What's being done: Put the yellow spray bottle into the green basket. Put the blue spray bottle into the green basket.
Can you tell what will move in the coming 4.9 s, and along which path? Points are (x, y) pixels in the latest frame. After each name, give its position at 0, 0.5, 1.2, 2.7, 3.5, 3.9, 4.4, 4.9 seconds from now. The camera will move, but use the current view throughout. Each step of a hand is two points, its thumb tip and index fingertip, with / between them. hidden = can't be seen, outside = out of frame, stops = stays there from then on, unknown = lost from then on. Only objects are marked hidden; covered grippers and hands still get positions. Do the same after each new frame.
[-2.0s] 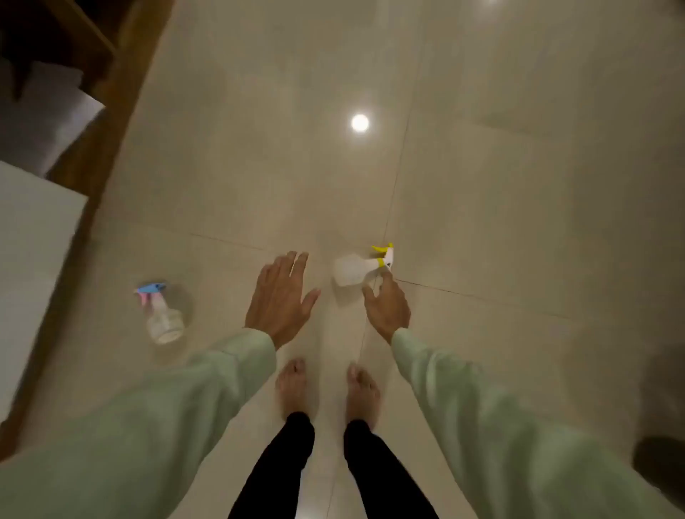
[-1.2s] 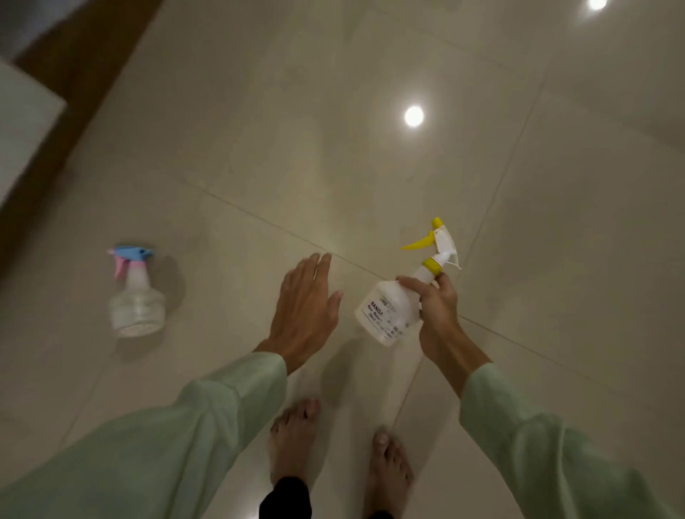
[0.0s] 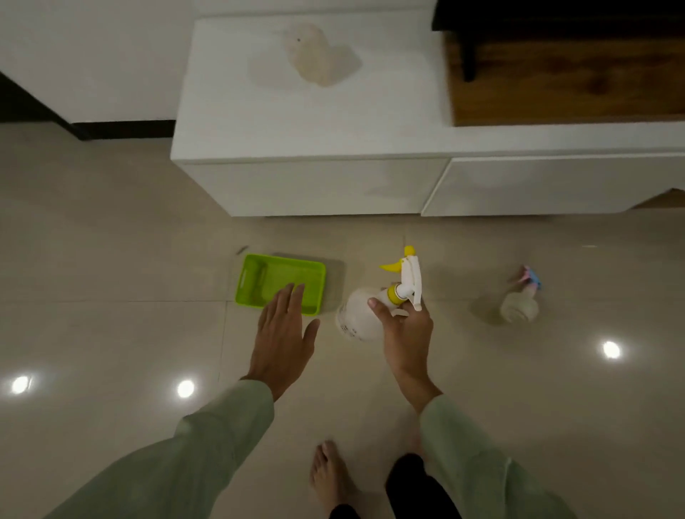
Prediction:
spray bottle with yellow trigger: (375, 306) (310, 263) (299, 277) hidden hidden (300, 278) stops
spray bottle with blue and pink head: (521, 301) (521, 301) (521, 301) (521, 301) (520, 299) (537, 286) (447, 258) (304, 252)
left hand: (315, 318)/(300, 282) (280, 268)/(268, 246) (255, 272)/(262, 246) (565, 269)/(578, 252) (515, 267)/(525, 251) (490, 255)/(496, 229) (373, 261)/(373, 226) (239, 259)/(233, 221)
right hand: (371, 301)/(387, 291) (307, 265)/(313, 257) (300, 291)/(306, 269) (580, 297)/(598, 299) (524, 285)/(524, 289) (540, 268)/(548, 265) (443, 244)/(456, 228) (289, 231)/(309, 218)

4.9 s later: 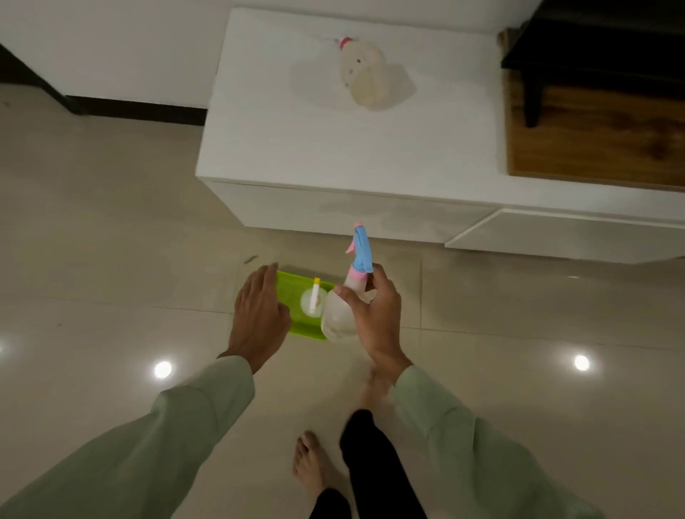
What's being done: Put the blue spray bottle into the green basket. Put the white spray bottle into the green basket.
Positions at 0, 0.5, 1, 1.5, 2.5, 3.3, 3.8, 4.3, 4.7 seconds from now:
spray bottle with blue and pink head: (345, 303) (282, 280) (271, 284) stops
white spray bottle with red collar: (362, 69) (362, 69) (362, 69) (362, 69) (362, 69) (363, 68) (358, 79) (289, 240) (281, 302)
left hand: (275, 307)/(270, 262) (237, 275)/(237, 241) (234, 281)/(239, 255) (229, 268)/(235, 239) (301, 71)/(299, 8) (313, 48)/(305, 13) (284, 78)/(281, 36) (227, 222)/(236, 180) (242, 298)/(250, 266)
right hand: (336, 285)/(356, 268) (274, 277)/(280, 268) (265, 287)/(267, 279) (251, 295)/(272, 274) (379, 85)/(406, 64) (345, 48)/(361, 54) (346, 51)/(360, 52) (290, 224)/(303, 219) (282, 306)/(285, 300)

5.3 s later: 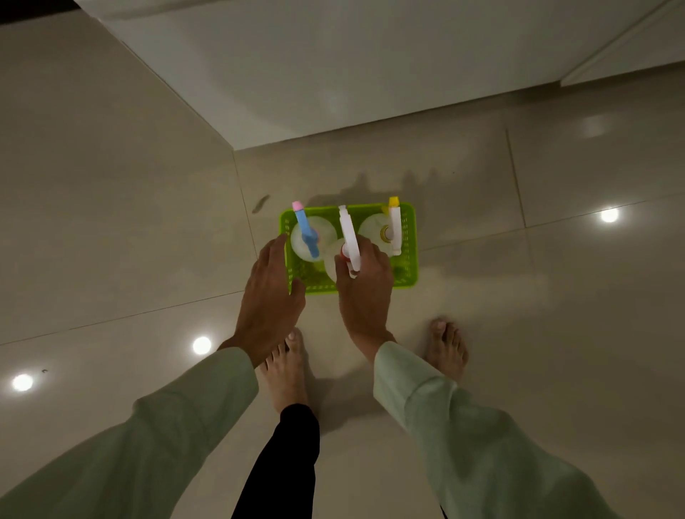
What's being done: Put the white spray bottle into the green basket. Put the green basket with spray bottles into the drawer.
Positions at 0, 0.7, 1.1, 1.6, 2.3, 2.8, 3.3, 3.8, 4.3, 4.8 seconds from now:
left hand: (295, 280)/(287, 233) (314, 232)/(295, 210) (308, 225)/(303, 222) (310, 224)/(305, 223) (313, 220)/(310, 225) (318, 226)/(315, 232) (314, 225)/(310, 230) (315, 227)/(314, 236) (318, 228)/(309, 224) (290, 269)/(255, 246)
right hand: (339, 259)/(347, 248) (335, 282)/(369, 246) (382, 235)/(396, 223) (384, 228)/(396, 223) (345, 261)/(357, 259) (345, 265)/(355, 265) (341, 266)/(369, 253) (347, 271)/(360, 272) (333, 275)/(363, 262) (404, 272)/(423, 261)

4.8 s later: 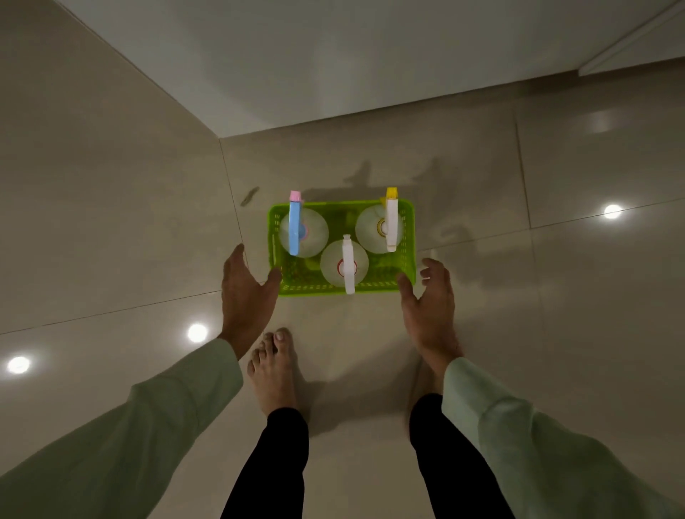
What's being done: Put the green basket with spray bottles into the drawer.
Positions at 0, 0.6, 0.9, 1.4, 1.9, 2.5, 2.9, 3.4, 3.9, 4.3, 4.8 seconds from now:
spray bottle with yellow trigger: (382, 227) (383, 227) (392, 221) (458, 168) hidden outside outside stops
spray bottle with blue and pink head: (303, 231) (304, 233) (312, 232) (303, 199) outside outside outside stops
white spray bottle with red collar: (345, 264) (348, 265) (358, 262) (394, 249) hidden outside outside stops
green plastic basket: (342, 247) (345, 248) (354, 246) (379, 224) outside outside outside stops
white drawer: (382, 49) (382, 49) (382, 49) (382, 49) (382, 49) (382, 49) (382, 49) (382, 49) (406, 49) (414, 53) (476, 86)
left hand: (278, 270)/(241, 244) (281, 278)/(281, 259) (285, 282)/(286, 254) (255, 293)/(255, 237) unknown
right hand: (400, 275)/(422, 263) (416, 279)/(410, 258) (431, 274)/(420, 252) (525, 251)/(506, 217) unknown

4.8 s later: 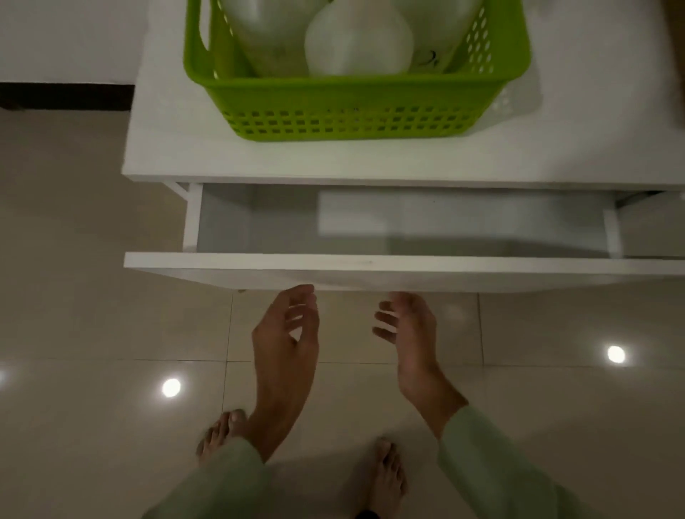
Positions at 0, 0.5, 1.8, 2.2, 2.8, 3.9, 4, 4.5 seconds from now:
spray bottle with yellow trigger: (437, 27) (437, 27) (437, 27) (437, 27) outside (485, 276) (470, 279) (436, 313)
spray bottle with blue and pink head: (270, 28) (270, 28) (270, 28) (270, 28) (273, 5) (347, 272) (347, 277) (347, 315)
white spray bottle with red collar: (359, 37) (359, 37) (359, 37) (359, 37) (358, 34) (423, 341) (416, 335) (395, 355)
green plastic basket: (356, 70) (356, 70) (356, 70) (356, 70) (348, 53) (413, 311) (407, 310) (391, 341)
white drawer: (401, 268) (420, 302) (407, 474) stops
left hand: (311, 304)/(312, 289) (339, 316)/(331, 278) (313, 480)/(322, 412) (185, 34)/outside (205, 79)/(195, 20) (307, 351)/(286, 320) (313, 343)/(293, 319) (316, 363)/(302, 344)
right hand: (399, 291)/(390, 295) (396, 326)/(392, 276) (387, 490)/(399, 429) (560, 78)/(585, 45) (513, 64)/(498, 6) (548, 366)/(545, 327) (527, 359)/(523, 327) (470, 347)/(476, 345)

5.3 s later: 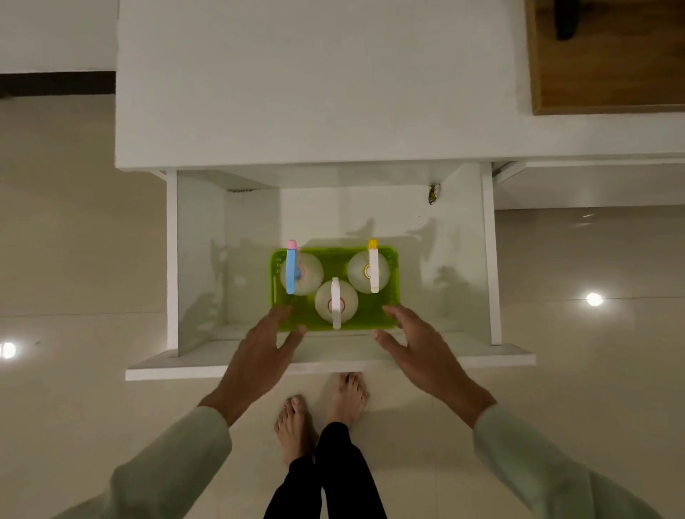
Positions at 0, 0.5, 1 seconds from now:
spray bottle with yellow trigger: (369, 271) (369, 271) (361, 195)
spray bottle with blue and pink head: (300, 273) (300, 273) (294, 195)
white spray bottle with red collar: (336, 302) (336, 302) (329, 228)
green plastic basket: (335, 289) (335, 289) (326, 213)
white drawer: (332, 364) (330, 353) (323, 268)
left hand: (304, 327)/(293, 307) (301, 370)/(322, 345) (305, 275)/(307, 212)
right hand: (373, 331)/(382, 307) (379, 357)/(368, 346) (376, 271)/(364, 225)

